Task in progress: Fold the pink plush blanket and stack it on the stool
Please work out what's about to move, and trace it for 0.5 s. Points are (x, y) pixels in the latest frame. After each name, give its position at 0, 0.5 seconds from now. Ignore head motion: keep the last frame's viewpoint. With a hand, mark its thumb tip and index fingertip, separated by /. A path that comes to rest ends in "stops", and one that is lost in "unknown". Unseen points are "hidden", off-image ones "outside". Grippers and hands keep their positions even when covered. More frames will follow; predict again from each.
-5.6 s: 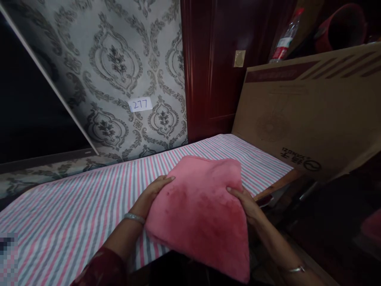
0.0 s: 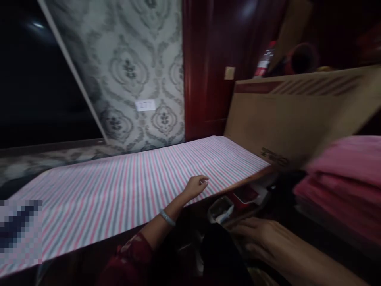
left hand: (206, 183)/(210, 180) (135, 207)/(134, 202)
right hand: (237, 237)/(222, 230) (174, 186)/(172, 182)

